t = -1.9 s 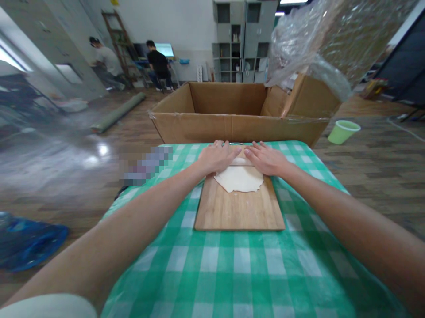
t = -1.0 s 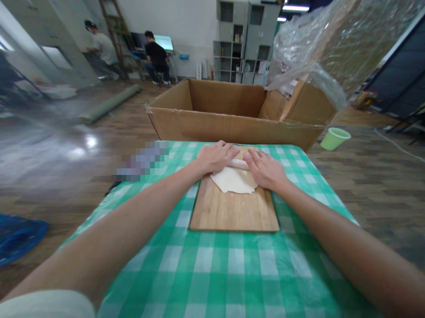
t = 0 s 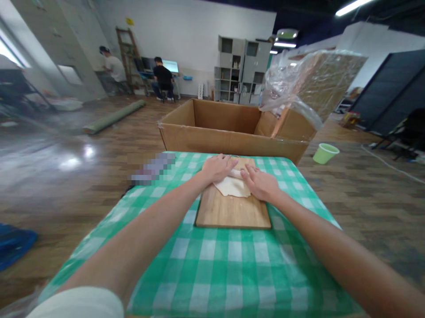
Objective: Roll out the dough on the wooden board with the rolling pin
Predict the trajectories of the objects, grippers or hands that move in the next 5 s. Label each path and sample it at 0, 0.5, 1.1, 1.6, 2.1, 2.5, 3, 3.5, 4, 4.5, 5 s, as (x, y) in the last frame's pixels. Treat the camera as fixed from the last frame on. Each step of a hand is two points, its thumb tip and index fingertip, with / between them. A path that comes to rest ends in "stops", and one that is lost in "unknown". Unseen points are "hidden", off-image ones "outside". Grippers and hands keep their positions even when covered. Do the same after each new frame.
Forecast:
wooden rolling pin: (236, 174) (236, 171) (236, 169) (236, 170) (237, 172) (237, 171) (237, 172) (237, 180) (239, 192) (237, 193) (238, 176)
left hand: (234, 167)/(236, 164) (235, 164)/(238, 158) (233, 161)/(236, 155) (232, 162)/(235, 156) (235, 168)/(233, 165) (234, 166)/(235, 163) (234, 169)/(233, 165) (237, 183)/(228, 173) (233, 215)/(228, 191) (232, 218)/(227, 193) (234, 168)/(229, 164)
right hand: (242, 171)/(245, 166) (242, 164)/(241, 163) (242, 164)/(237, 159) (240, 163)/(238, 161) (241, 169)/(242, 165) (241, 166)/(241, 164) (242, 168)/(242, 165) (240, 188)/(248, 169) (245, 216)/(251, 187) (246, 210)/(250, 191) (245, 169)/(244, 164)

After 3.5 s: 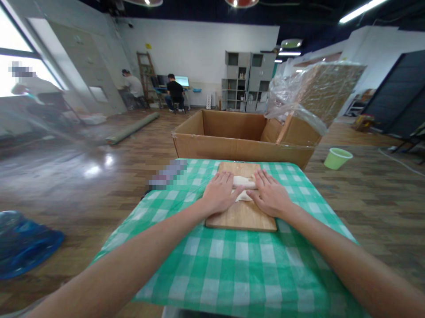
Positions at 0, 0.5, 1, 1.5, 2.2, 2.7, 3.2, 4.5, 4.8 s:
wooden rolling pin: (243, 185) (244, 193) (243, 190) (243, 175) (243, 172) (254, 159) (269, 150) (277, 183) (249, 202)
flat sheet of dough: (243, 188) (243, 188) (243, 188) (243, 188) (243, 188) (243, 188) (242, 188) (237, 167) (221, 153)
left hand: (243, 187)/(235, 178) (240, 216)/(235, 194) (239, 219)/(234, 196) (241, 173)/(236, 169) (234, 164)/(235, 162) (229, 175)/(228, 173) (239, 185)/(238, 183) (233, 154)/(235, 156) (221, 142)/(224, 143)
right hand: (247, 192)/(254, 173) (251, 218)/(257, 191) (252, 212)/(256, 195) (251, 174)/(250, 169) (245, 175)/(249, 173) (253, 170)/(257, 172) (270, 157)/(275, 164) (276, 183)/(282, 192) (262, 212)/(267, 213)

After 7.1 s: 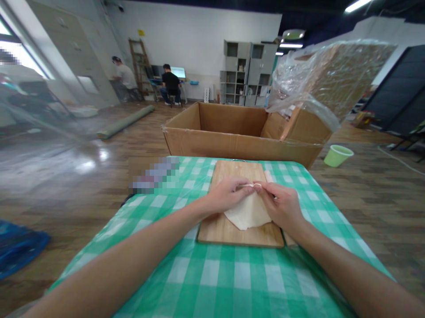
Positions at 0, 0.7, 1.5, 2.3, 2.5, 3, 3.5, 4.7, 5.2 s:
left hand: (257, 189)/(256, 196) (251, 182)/(241, 195) (249, 194)/(252, 193) (244, 187)/(242, 174) (249, 200)/(248, 184) (249, 201)/(251, 187) (235, 205)/(240, 199) (235, 217)/(241, 210) (232, 215)/(240, 209)
right hand: (258, 189)/(250, 188) (256, 185)/(258, 195) stops

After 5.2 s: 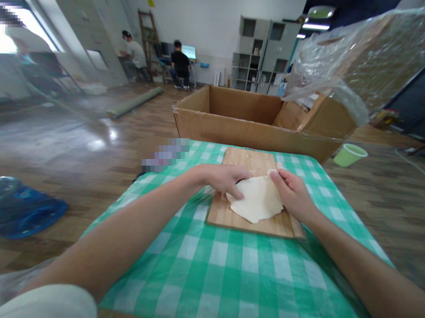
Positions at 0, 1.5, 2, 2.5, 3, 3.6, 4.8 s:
flat sheet of dough: (256, 198) (247, 196) (248, 196) (248, 196) (248, 197) (248, 197) (254, 199)
left hand: (242, 202)/(251, 196) (235, 197)/(256, 189) (235, 198)/(254, 189) (237, 199)/(254, 189) (235, 199)/(255, 190) (237, 199)/(254, 189) (248, 192)/(244, 191)
right hand: (270, 173)/(271, 185) (249, 209)/(240, 201) (249, 209)/(242, 204) (252, 211)/(241, 203) (252, 210)/(244, 206) (250, 209)/(245, 207) (270, 182)/(266, 169)

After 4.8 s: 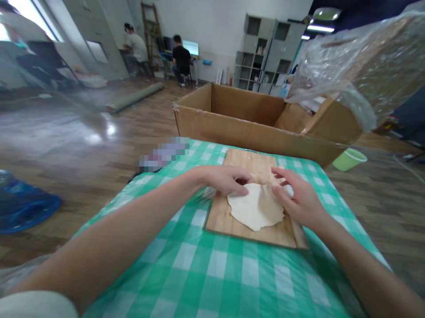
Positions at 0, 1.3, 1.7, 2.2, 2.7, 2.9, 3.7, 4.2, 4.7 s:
left hand: (250, 198)/(246, 196) (267, 194)/(259, 197) (268, 179)/(262, 185) (267, 177)/(261, 185) (268, 178)/(265, 183) (269, 183)/(267, 184) (265, 193)/(266, 189) (271, 192)/(267, 191) (269, 188)/(262, 192)
right hand: (273, 188)/(269, 174) (273, 184)/(274, 200) (269, 186)/(268, 194) (268, 186)/(269, 195) (269, 184)/(268, 195) (270, 182)/(269, 184) (269, 188)/(265, 184) (269, 190)/(269, 193) (267, 188)/(266, 192)

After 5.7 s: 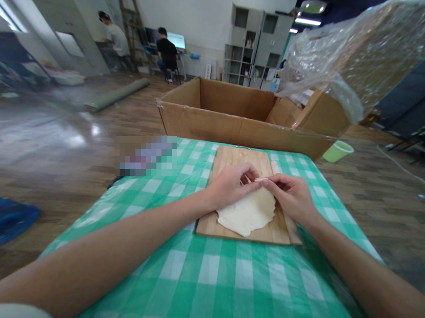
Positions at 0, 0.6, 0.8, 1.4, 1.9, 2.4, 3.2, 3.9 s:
flat sheet of dough: (246, 208) (247, 213) (247, 212) (246, 211) (247, 208) (254, 204) (250, 206) (250, 205)
left hand: (267, 184)/(258, 187) (262, 189)/(257, 196) (258, 190)/(255, 196) (263, 186)/(259, 192) (260, 182)/(257, 189) (264, 188)/(257, 192) (264, 185)/(258, 192) (263, 183)/(258, 186)
right hand: (262, 183)/(260, 186) (261, 186)/(260, 190) (260, 185)/(259, 189) (264, 181)/(266, 194) (274, 174)/(269, 190) (270, 176)/(272, 190) (261, 187)/(262, 193) (261, 185)/(263, 188)

